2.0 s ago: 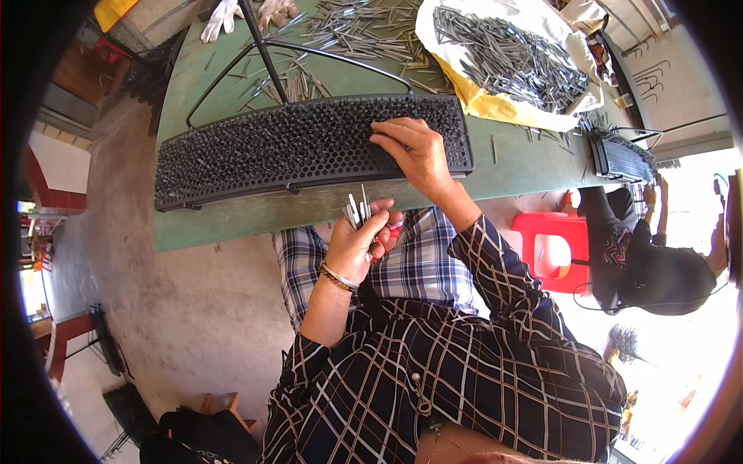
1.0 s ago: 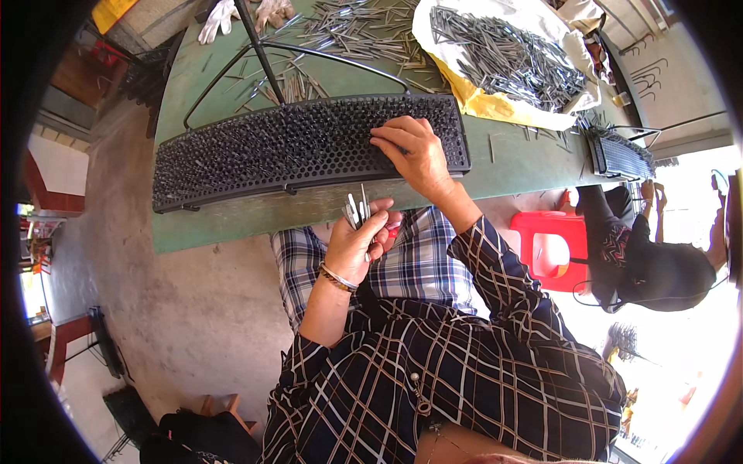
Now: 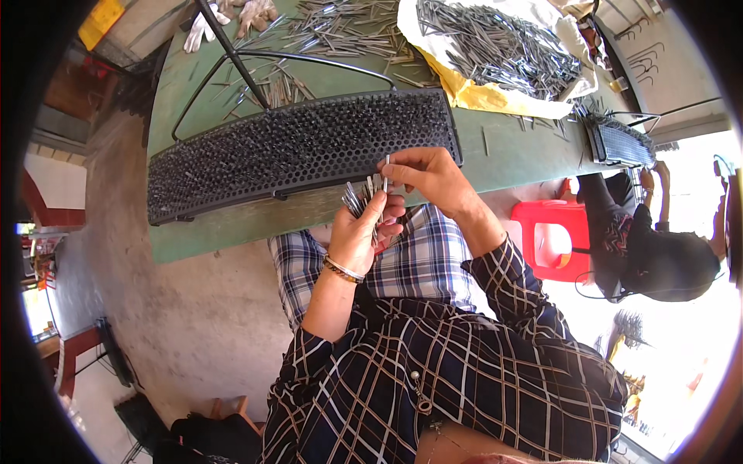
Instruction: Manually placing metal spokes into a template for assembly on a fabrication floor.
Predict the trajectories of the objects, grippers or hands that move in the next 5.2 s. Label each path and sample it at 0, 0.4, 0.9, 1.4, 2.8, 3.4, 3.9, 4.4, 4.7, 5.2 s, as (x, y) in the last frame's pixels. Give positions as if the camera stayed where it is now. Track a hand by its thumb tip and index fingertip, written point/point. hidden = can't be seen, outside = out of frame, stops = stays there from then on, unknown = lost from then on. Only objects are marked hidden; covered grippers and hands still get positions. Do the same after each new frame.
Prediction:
bundle of metal spokes: (365, 203) (367, 200) (368, 200) (366, 200) (374, 204) (376, 202) (379, 202) (383, 204) stops
thin metal spoke: (387, 174) (388, 144) hidden hidden hidden hidden hidden hidden hidden hidden
small pinch of metal spokes: hidden hidden hidden hidden hidden hidden (405, 181) (406, 136) stops
left hand: (381, 195)/(390, 189) (382, 186)/(392, 182) (382, 193)/(389, 186) (380, 197)/(387, 187) (387, 203)/(398, 192) (387, 198)/(400, 190) (393, 194)/(406, 189) (396, 198)/(411, 194) stops
right hand: (388, 171)/(383, 169) (394, 132)/(392, 120) (382, 131)/(382, 116) (379, 176)/(380, 167) (391, 138)/(391, 129) (395, 137)/(395, 127) (408, 159)/(404, 157) (411, 122)/(410, 114) (411, 126)/(411, 115) (410, 130)/(409, 119)

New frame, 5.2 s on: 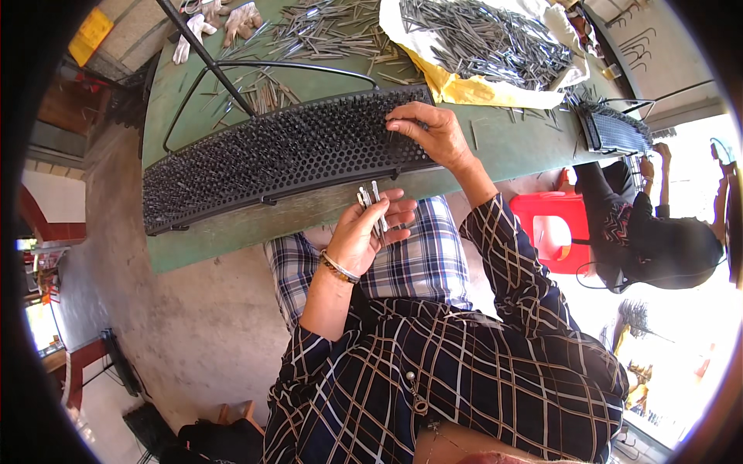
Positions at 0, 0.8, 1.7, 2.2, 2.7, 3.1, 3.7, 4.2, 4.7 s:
bundle of metal spokes: (371, 205) (371, 206) (374, 206) (375, 207) (377, 206) (383, 210) (374, 206) (375, 206) (387, 211)
left hand: (384, 199)/(399, 194) (383, 200)/(399, 195) (384, 205)/(400, 194) (387, 206)/(400, 195) (391, 206)/(405, 194) (397, 209)/(409, 198) (388, 209)/(397, 195) (389, 208)/(399, 195) (400, 208)/(410, 198)
right hand: (393, 129)/(392, 118) (392, 130)/(391, 119) (394, 133)/(392, 124) (395, 139)/(393, 127) (384, 175)/(385, 167) (417, 125)/(415, 118) (419, 117)/(416, 108) (409, 133)/(405, 121) (405, 135)/(400, 123)

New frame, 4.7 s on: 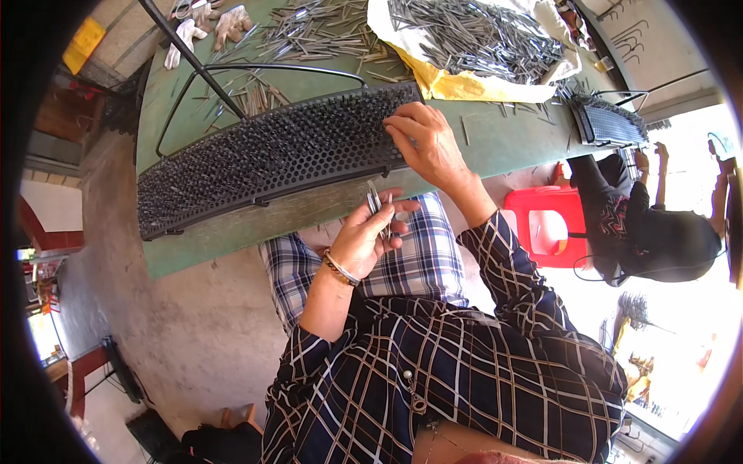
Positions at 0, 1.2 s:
right hand: (395, 132)/(390, 120) (409, 124)/(407, 115)

